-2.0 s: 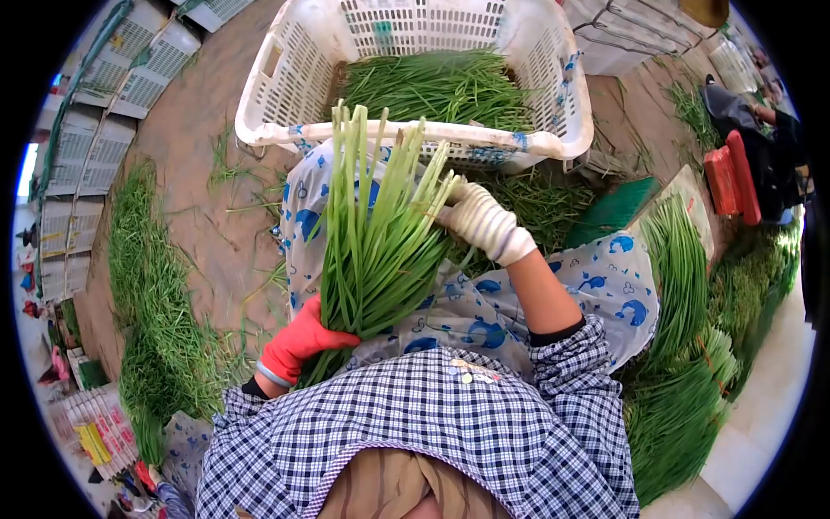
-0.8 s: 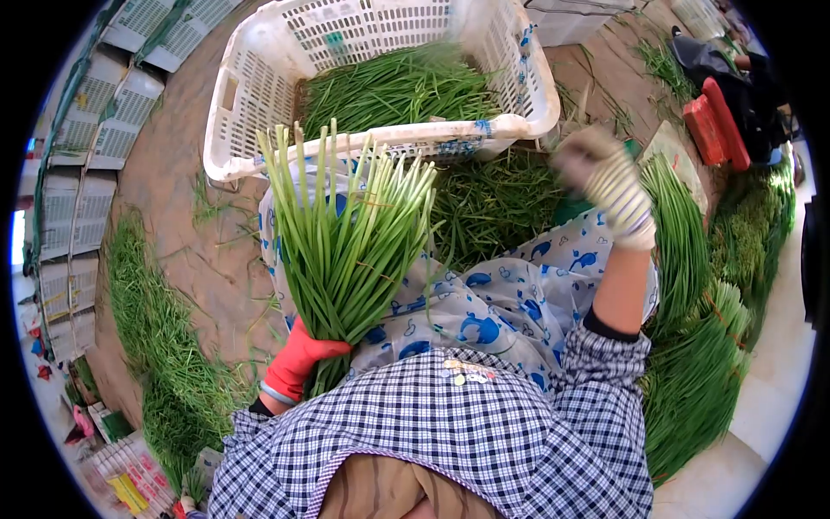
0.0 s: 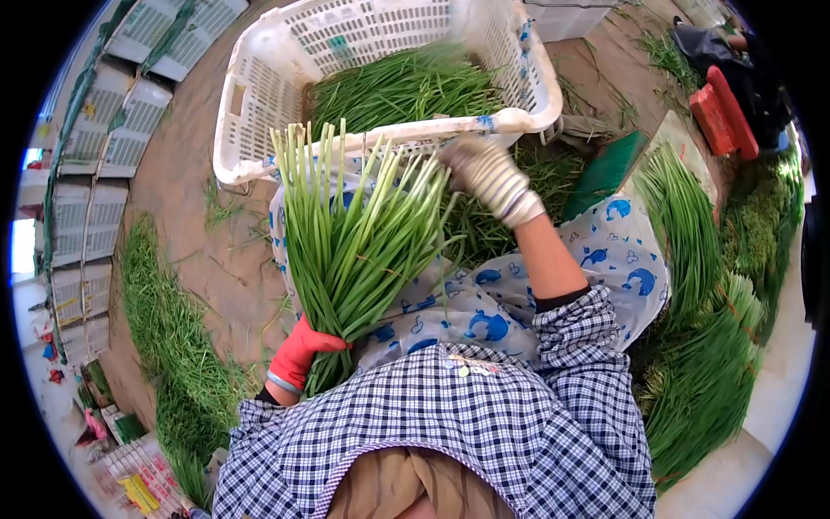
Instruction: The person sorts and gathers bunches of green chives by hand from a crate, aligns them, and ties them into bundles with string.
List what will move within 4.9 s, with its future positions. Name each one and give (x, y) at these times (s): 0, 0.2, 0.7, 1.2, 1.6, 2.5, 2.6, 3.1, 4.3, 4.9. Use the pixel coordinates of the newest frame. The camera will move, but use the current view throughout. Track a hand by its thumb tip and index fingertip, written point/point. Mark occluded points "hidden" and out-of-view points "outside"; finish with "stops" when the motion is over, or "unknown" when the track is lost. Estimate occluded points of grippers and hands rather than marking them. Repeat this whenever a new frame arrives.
bunch of green chives: (353, 247) (346, 251) (341, 250) (342, 250) (343, 248) (345, 244) (345, 243) (346, 243) (356, 272) (380, 283)
left hand: (347, 344)/(352, 314) (335, 349)/(350, 323) (334, 347)/(351, 316) (339, 344)/(355, 317) (348, 343)/(354, 307) (320, 346)/(353, 318) (321, 345)/(354, 317) (319, 346)/(357, 316) (282, 258)/(255, 208) (407, 223)/(401, 186)
right hand: (451, 163)/(455, 153) (494, 138)/(482, 131) (418, 216)/(415, 210) (422, 225)/(429, 204) (545, 178)/(542, 161) (450, 229)/(452, 213) (438, 207)/(428, 202) (447, 200)/(438, 194) (412, 188)/(398, 171) (421, 192)/(415, 161)

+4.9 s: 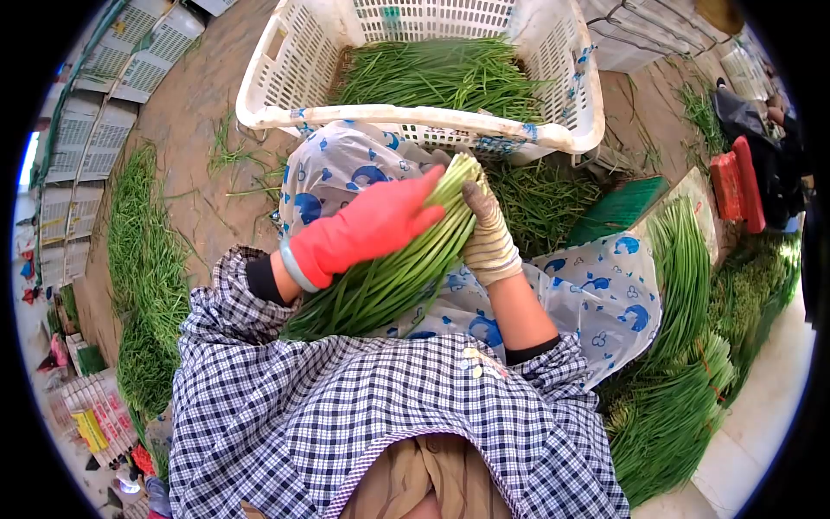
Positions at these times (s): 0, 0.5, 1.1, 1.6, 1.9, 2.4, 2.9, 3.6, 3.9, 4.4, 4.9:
bunch of green chives: (396, 266) (560, 208) (561, 54) (489, 139) (487, 150) (461, 145) (391, 114) (445, 127) (444, 130) (430, 123) (432, 128)
left hand: (439, 212)/(440, 173) (354, 278)/(381, 250) (458, 179)/(535, 200) (451, 222)/(503, 247) (478, 249)/(498, 247) (473, 251)/(493, 230) (348, 189)/(452, 139) (463, 219)/(475, 206) (459, 226)/(476, 213) (417, 222)/(471, 194) (463, 226)/(482, 203)
right hand: (462, 185)/(458, 151) (800, 193)/(787, 158) (500, 214)/(491, 190) (447, 294)/(457, 281) (505, 260)/(536, 228) (523, 205)/(500, 193) (487, 181)/(480, 162) (489, 214)/(495, 190) (519, 194)/(513, 185) (513, 153)/(497, 156) (495, 220)/(493, 209)

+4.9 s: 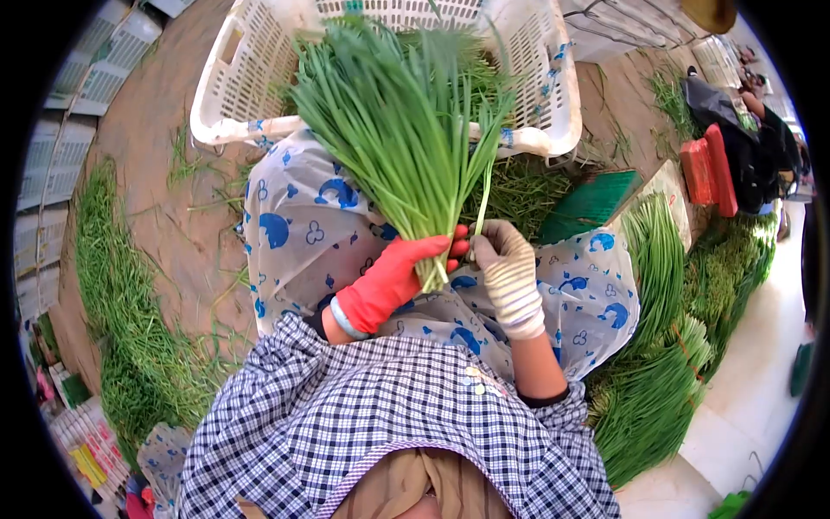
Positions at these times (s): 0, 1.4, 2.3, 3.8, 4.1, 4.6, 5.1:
bunch of green chives: (405, 136) (406, 139) (404, 137) (387, 128) (387, 129) (394, 131) (400, 148)
left hand: (442, 242)/(460, 214) (435, 247)/(457, 230) (426, 212)/(464, 212) (385, 205)/(444, 198) (386, 204)/(442, 197) (384, 204)/(441, 195) (381, 205)/(446, 200)
right hand: (474, 231)/(470, 219) (439, 232)/(451, 212) (428, 329)/(429, 316) (400, 197)/(404, 178) (400, 186)/(402, 176) (212, 281)/(164, 260) (463, 246)/(477, 208)

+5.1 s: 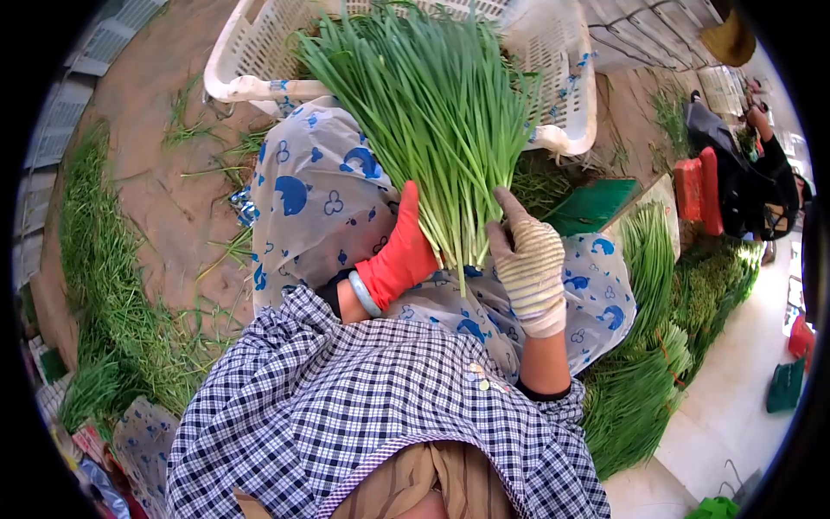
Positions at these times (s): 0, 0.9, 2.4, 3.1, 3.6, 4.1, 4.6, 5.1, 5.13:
bunch of green chives: (431, 127) (423, 107) (438, 129) (442, 118) (446, 115) (447, 109) (442, 114) (435, 112) (433, 111)
left hand: (407, 182)/(468, 185) (404, 190)/(455, 178) (432, 184)/(477, 192) (430, 187)/(478, 193) (453, 203)/(458, 193) (444, 198)/(460, 195) (447, 206)/(451, 190) (448, 203)/(465, 199) (449, 204)/(466, 200)
right hand: (487, 230)/(503, 195) (419, 202)/(406, 186) (464, 277)/(465, 260) (482, 247)/(507, 210) (475, 213)/(498, 183) (481, 205)/(496, 177) (461, 215)/(505, 177) (465, 217)/(480, 190) (462, 216)/(480, 190)

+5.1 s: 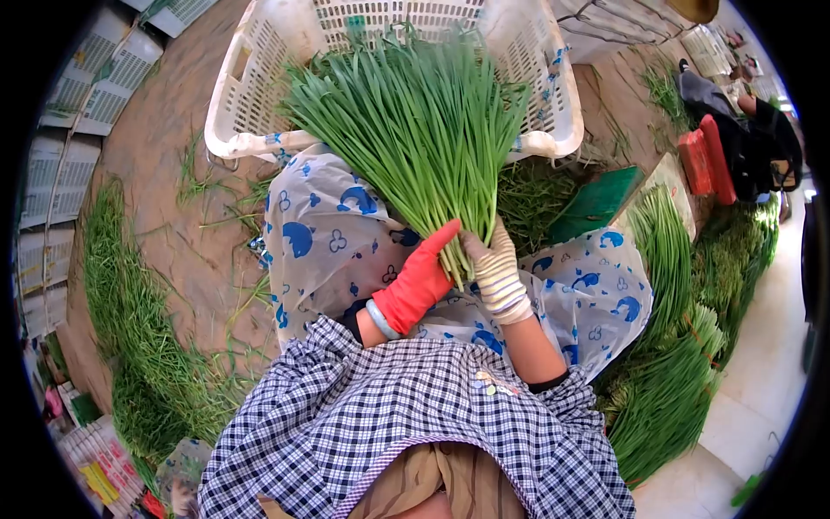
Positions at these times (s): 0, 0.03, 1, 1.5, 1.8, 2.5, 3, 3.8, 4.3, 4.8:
bunch of green chives: (421, 140) (420, 140) (414, 137) (423, 139) (427, 140) (473, 160) (747, 272) (692, 397) (669, 334) (678, 342)
left hand: (447, 225)/(464, 218) (449, 226)/(466, 220) (459, 242)/(475, 230) (457, 241)/(473, 225) (448, 238)/(465, 230) (387, 281)/(397, 304) (659, 151)/(668, 117) (666, 273)/(676, 275) (666, 264)/(672, 262) (668, 249)/(687, 252)
right hand: (466, 236)/(477, 207) (463, 235)/(477, 208) (455, 196)/(453, 178) (514, 194)/(508, 167) (475, 237)/(480, 227) (386, 279)/(370, 272) (775, 297)/(779, 286) (696, 389)/(707, 383) (667, 317)/(670, 301) (676, 327)/(682, 310)

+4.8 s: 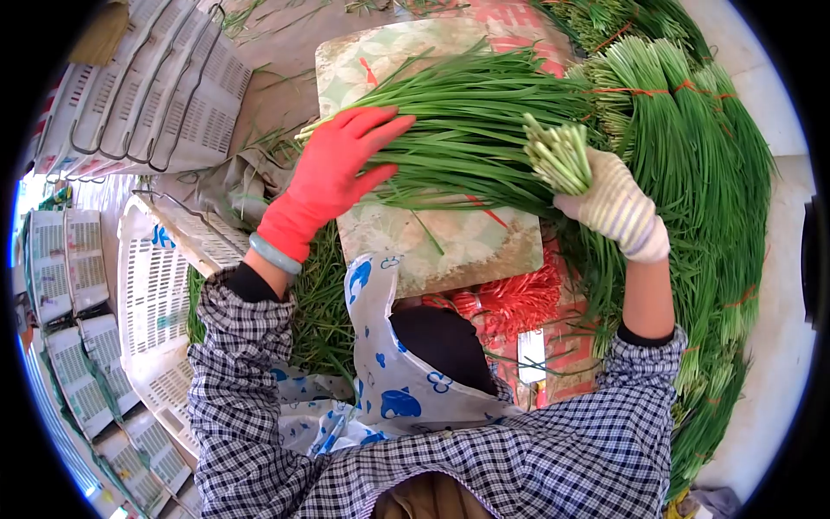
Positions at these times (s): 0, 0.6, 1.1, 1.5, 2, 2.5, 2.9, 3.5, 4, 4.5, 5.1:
bunch of green chives: (590, 208) (552, 193) (557, 185) (561, 186) (555, 181) (539, 168) (544, 169) (709, 184) (435, 171) (460, 142) (478, 138)
loose pile of sorted chives: (451, 132) (451, 132) (451, 132) (451, 132) (451, 132) (451, 132) (451, 132) (451, 132) (448, 93) (465, 102) (474, 102)
left hand: (391, 166)/(411, 124) (383, 117)/(379, 103) (373, 147)/(382, 125) (377, 120)/(377, 106) (371, 134)/(386, 124) (370, 138)/(374, 126) (156, 195)/(165, 173) (233, 115)/(237, 77) (388, 96)/(376, 89) (391, 186)/(387, 106) (398, 199)/(385, 100)
right hand: (559, 197)/(544, 155) (515, 185)/(494, 139) (520, 166)/(508, 137) (522, 168)/(515, 141) (517, 161)/(508, 133) (500, 144)/(486, 114) (502, 144)/(491, 117) (604, 143)/(559, 36) (389, 187)/(369, 153) (403, 158)/(381, 113) (446, 174)/(401, 106)

